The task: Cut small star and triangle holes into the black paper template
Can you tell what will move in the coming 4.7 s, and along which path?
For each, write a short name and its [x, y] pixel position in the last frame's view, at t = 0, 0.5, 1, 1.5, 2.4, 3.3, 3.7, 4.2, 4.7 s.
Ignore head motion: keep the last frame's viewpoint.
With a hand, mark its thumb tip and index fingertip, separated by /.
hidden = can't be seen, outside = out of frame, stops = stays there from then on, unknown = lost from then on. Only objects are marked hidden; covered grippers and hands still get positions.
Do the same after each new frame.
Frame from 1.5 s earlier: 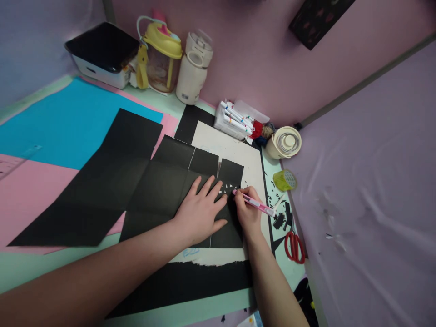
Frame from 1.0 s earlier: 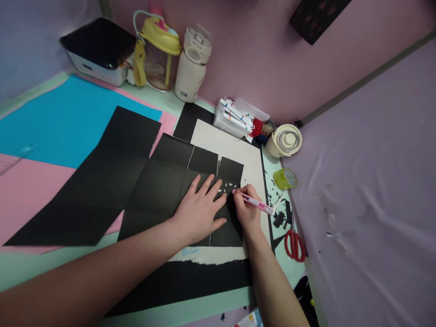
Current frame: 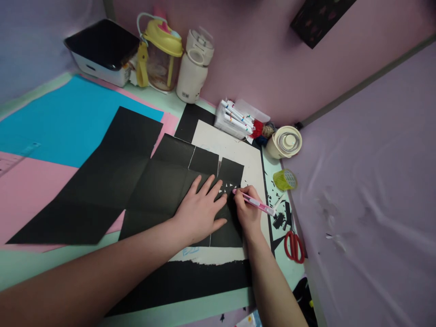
pink pen-style craft knife: [255, 202] [255, 202] [254, 202] [267, 193] [257, 193] [256, 191] [256, 187] stops
right hand: [238, 191]/[238, 197] [238, 192]/[239, 198] [237, 192]/[240, 200] [247, 186]/[246, 185] [242, 192]/[240, 192] [241, 190]/[242, 192] [239, 187]/[245, 190] stops

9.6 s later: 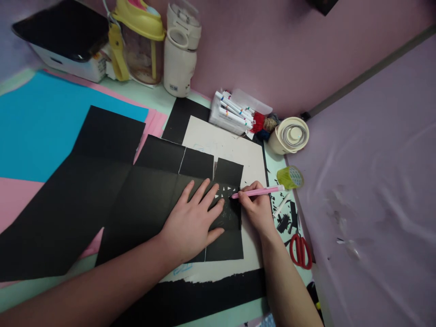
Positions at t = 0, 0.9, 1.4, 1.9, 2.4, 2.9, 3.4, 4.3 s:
pink pen-style craft knife: [258, 192] [259, 193] [258, 194] [252, 197] [246, 199] [250, 198] [286, 193] [240, 200]

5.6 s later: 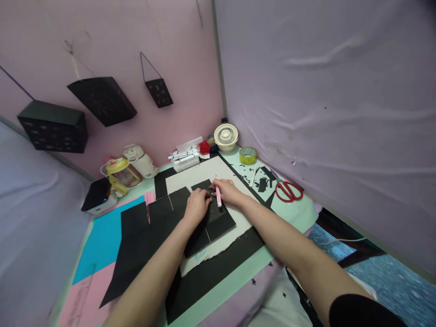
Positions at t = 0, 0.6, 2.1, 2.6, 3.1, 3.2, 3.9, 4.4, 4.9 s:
left hand: [211, 198]/[208, 195] [210, 195]/[207, 192] [217, 208]/[207, 195] unknown

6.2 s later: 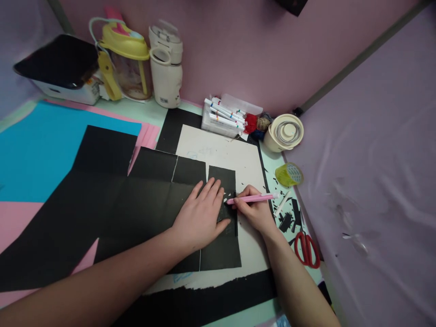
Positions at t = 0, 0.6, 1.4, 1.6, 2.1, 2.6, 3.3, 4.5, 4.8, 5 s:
right hand: [234, 198]/[240, 203] [236, 195]/[243, 201] [241, 199]/[240, 197] [240, 199]/[240, 194] [241, 202]/[240, 200] [241, 204]/[238, 201] [242, 204]/[238, 204] [240, 202]/[237, 203] stops

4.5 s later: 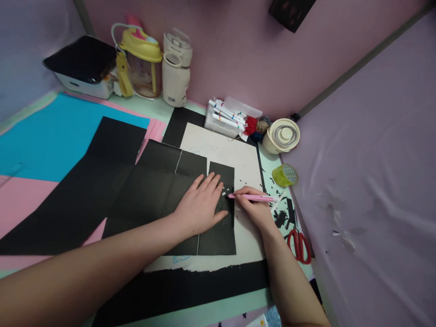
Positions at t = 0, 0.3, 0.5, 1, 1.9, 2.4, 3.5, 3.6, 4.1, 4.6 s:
pink pen-style craft knife: [253, 197] [252, 197] [251, 197] [252, 197] [253, 196] [255, 196] [258, 196] [258, 195] [262, 190] [254, 196]
right hand: [237, 194]/[234, 195] [236, 195]/[232, 195] [235, 196]/[231, 195] [237, 194]/[232, 194] [238, 192]/[234, 192] [244, 189]/[239, 183] [249, 191]/[243, 187] [249, 191]/[243, 186] [255, 186]/[243, 182] [248, 191]/[243, 193]

